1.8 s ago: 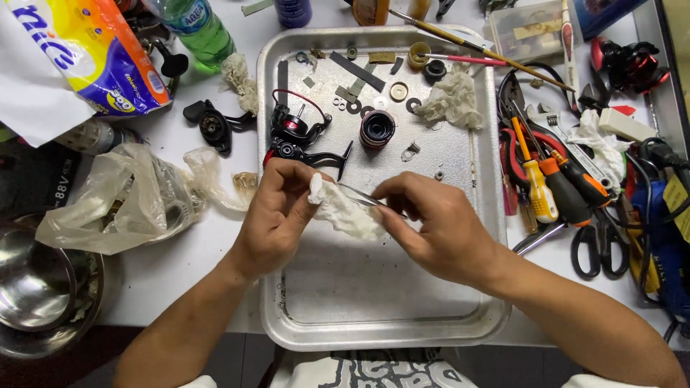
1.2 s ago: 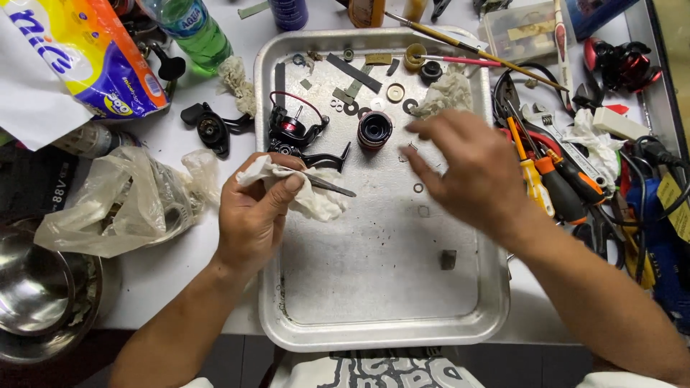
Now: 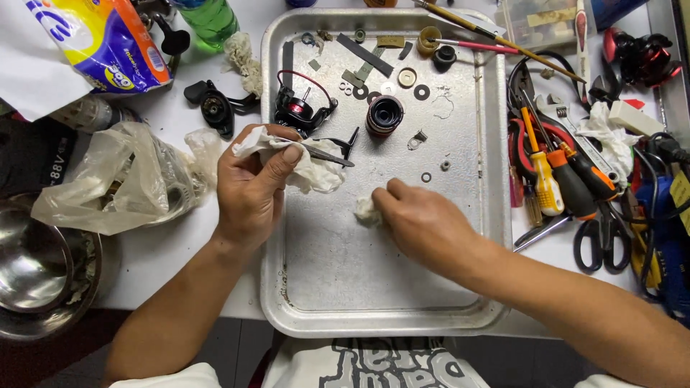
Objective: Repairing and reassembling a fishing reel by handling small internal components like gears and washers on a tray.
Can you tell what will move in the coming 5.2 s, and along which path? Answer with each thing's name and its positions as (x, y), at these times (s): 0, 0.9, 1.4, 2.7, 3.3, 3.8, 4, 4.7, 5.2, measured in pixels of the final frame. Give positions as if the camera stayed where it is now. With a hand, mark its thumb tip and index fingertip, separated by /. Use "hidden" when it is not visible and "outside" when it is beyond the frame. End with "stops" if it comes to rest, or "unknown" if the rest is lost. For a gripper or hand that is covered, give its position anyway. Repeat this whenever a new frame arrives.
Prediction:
stained crumpled tissue: (368, 209) (278, 278) (435, 239) (366, 239) (349, 266) (461, 256) (456, 259) (487, 186) (402, 271)
small gray square piece: (454, 251) (454, 251) (454, 251) (454, 251) (454, 251) (454, 251) (452, 254) (458, 144) (458, 144)
right hand: (388, 214)/(381, 212) (304, 278)/(301, 273) (440, 252)/(431, 222) (385, 236)/(382, 238) (374, 261)/(369, 255) (464, 258)/(479, 253) (452, 269)/(468, 256) (472, 163)/(491, 156) (419, 279)/(409, 269)

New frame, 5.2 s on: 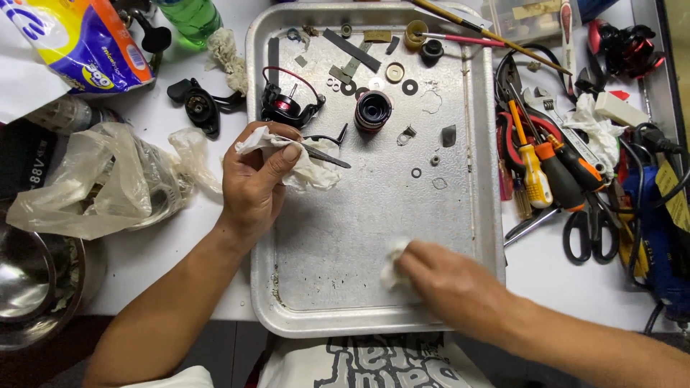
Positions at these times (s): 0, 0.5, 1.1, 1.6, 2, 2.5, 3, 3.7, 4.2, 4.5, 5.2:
metal tweezers: (314, 153) (315, 149) (314, 147) (313, 146) (312, 144) (313, 147) (311, 146) (312, 146) (312, 146) (314, 144) (345, 180)
white tissue: (304, 166) (305, 162) (304, 160) (302, 160) (302, 159) (301, 161) (301, 160) (301, 160) (302, 161) (304, 158) (328, 178)
stained crumpled tissue: (395, 265) (462, 197) (435, 258) (300, 252) (304, 248) (363, 268) (317, 253) (340, 236) (313, 271) (278, 269) (301, 270)
left hand: (297, 148)/(294, 135) (297, 145)/(295, 133) (299, 143)/(294, 131) (297, 144)/(292, 132) (296, 143)/(291, 130) (298, 144)/(293, 131) (296, 142)/(292, 131) (295, 142)/(291, 130) (296, 142)/(294, 131) (298, 141)/(295, 132) (328, 177)/(325, 156)
right hand: (412, 272)/(402, 263) (471, 226)/(468, 224) (451, 274)/(436, 267) (326, 279)/(312, 266) (318, 268)/(313, 265) (371, 290)/(368, 280) (325, 268)/(319, 257) (349, 260)/(345, 242) (322, 300)/(320, 282) (287, 283)/(285, 276) (365, 199)/(367, 194)

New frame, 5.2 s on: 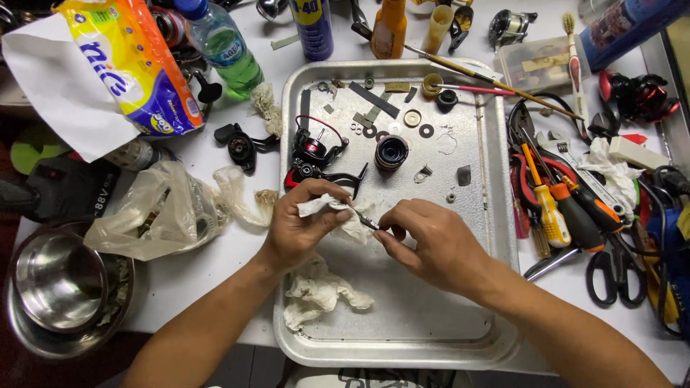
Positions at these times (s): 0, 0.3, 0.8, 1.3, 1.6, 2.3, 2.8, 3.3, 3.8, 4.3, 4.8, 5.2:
metal tweezers: (362, 219) (428, 202) (476, 137) (462, 134) stops
white tissue: (347, 217) (339, 222) (351, 241) (348, 228) (365, 234) (348, 272) (309, 300) stops
black fishing reel body: (644, 98) (644, 98) (644, 98) (644, 98) (644, 98) (644, 98) (644, 98) (638, 92) (639, 105) (670, 91) (362, 214) (353, 231)
black and red spool with drag knob: (610, 86) (610, 86) (610, 86) (610, 86) (610, 86) (610, 86) (610, 86) (610, 89) (625, 84) (639, 84) (379, 191) (385, 226)
left hand: (348, 215)/(345, 197) (342, 206)/(338, 196) (363, 225)/(364, 221) (359, 214)/(357, 207) (372, 221)/(360, 217) (366, 235)/(378, 218) (381, 298)/(378, 283) (370, 245)/(364, 244) (357, 319)/(359, 296) (366, 231)/(372, 224) (368, 244)/(377, 208) (378, 265)/(381, 211)
right hand: (381, 236)/(383, 232) (431, 215)/(436, 212) (482, 153)/(496, 156) (467, 150)/(483, 150) (384, 250)/(386, 217) (375, 281)/(360, 265) (454, 223)/(458, 201) (606, 100)/(637, 110) (617, 101)/(642, 116) (622, 128)/(644, 140) (384, 244)/(394, 242) (401, 253)/(423, 239)

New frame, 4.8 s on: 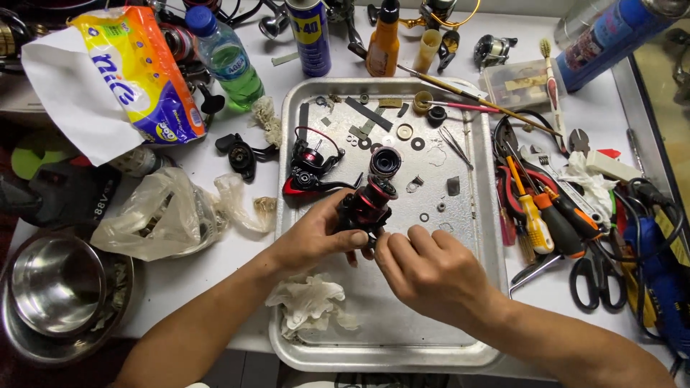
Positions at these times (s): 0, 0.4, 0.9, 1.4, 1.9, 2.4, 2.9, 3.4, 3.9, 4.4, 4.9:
black fishing reel body: (360, 217) (349, 232) (355, 241) (356, 241) (352, 239) (352, 240) (351, 241) (351, 236) (354, 244) stops
black and red spool with drag knob: (376, 194) (381, 227) (390, 235) (391, 233) (387, 231) (387, 234) (388, 235) (386, 230) (389, 239) stops
left hand: (367, 242)/(375, 210) (376, 262)/(379, 212) (379, 260)/(376, 221) (379, 257)/(375, 219) (377, 257)/(373, 220) (377, 259)/(377, 222) (378, 258)/(378, 222) (375, 253)/(378, 221) (380, 261)/(381, 225) stops
right hand: (382, 241)/(391, 240) (398, 249)/(418, 237) (409, 241)/(402, 233) (408, 230)/(405, 229) (409, 224)/(398, 238) (407, 235)/(401, 228) (411, 231)/(408, 228) (412, 233)/(400, 244) (407, 239)/(402, 236) (407, 236)/(404, 228) (410, 243)/(402, 239)

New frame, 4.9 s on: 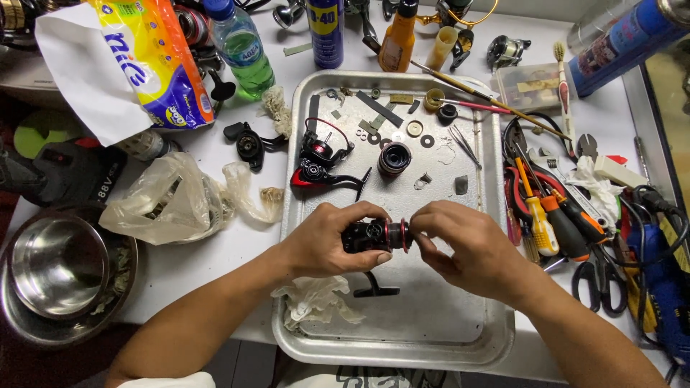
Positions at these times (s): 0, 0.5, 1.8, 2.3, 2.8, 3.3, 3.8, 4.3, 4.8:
black and red spool with drag knob: (398, 235) (398, 233) (398, 228) (402, 235) (398, 235) (398, 241) (398, 236) (433, 217) (425, 250)
left hand: (387, 258)/(389, 223) (387, 254)/(389, 224) (386, 253)/(388, 219) (388, 255)/(391, 220) (382, 243)/(393, 234) (380, 245)/(393, 243) (384, 251)/(392, 230) (381, 271)/(393, 223) (379, 281)/(395, 239)
right hand: (418, 239)/(410, 235) (420, 235)/(411, 227) (416, 232)/(411, 228) (416, 233)/(412, 220) (415, 233)/(407, 226) (414, 231)/(408, 242) (414, 239)/(407, 225) (439, 225)/(440, 194) (416, 268)/(426, 241)

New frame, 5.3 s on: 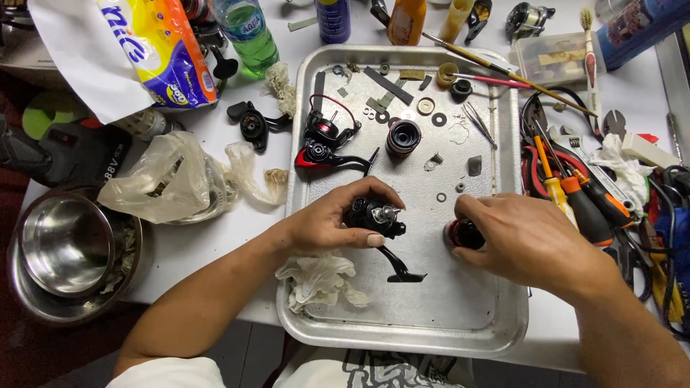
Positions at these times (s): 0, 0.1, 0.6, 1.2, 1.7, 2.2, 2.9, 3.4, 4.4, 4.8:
left hand: (378, 242)/(398, 207) (379, 241)/(396, 206) (388, 256)/(396, 207) (391, 236)/(397, 205) (386, 239)/(398, 207) (389, 249)/(394, 205) (396, 241)/(398, 206) (399, 239)/(399, 210) (397, 245)/(391, 222) (395, 242)/(392, 215)
right hand: (454, 252)/(477, 227) (461, 254)/(484, 226) (440, 224)/(446, 195) (421, 215)/(420, 206) (406, 221)/(409, 211) (395, 237)/(394, 217) (396, 234)/(392, 219) (398, 235)/(396, 223) (399, 237)/(402, 224) (405, 233)/(402, 215)

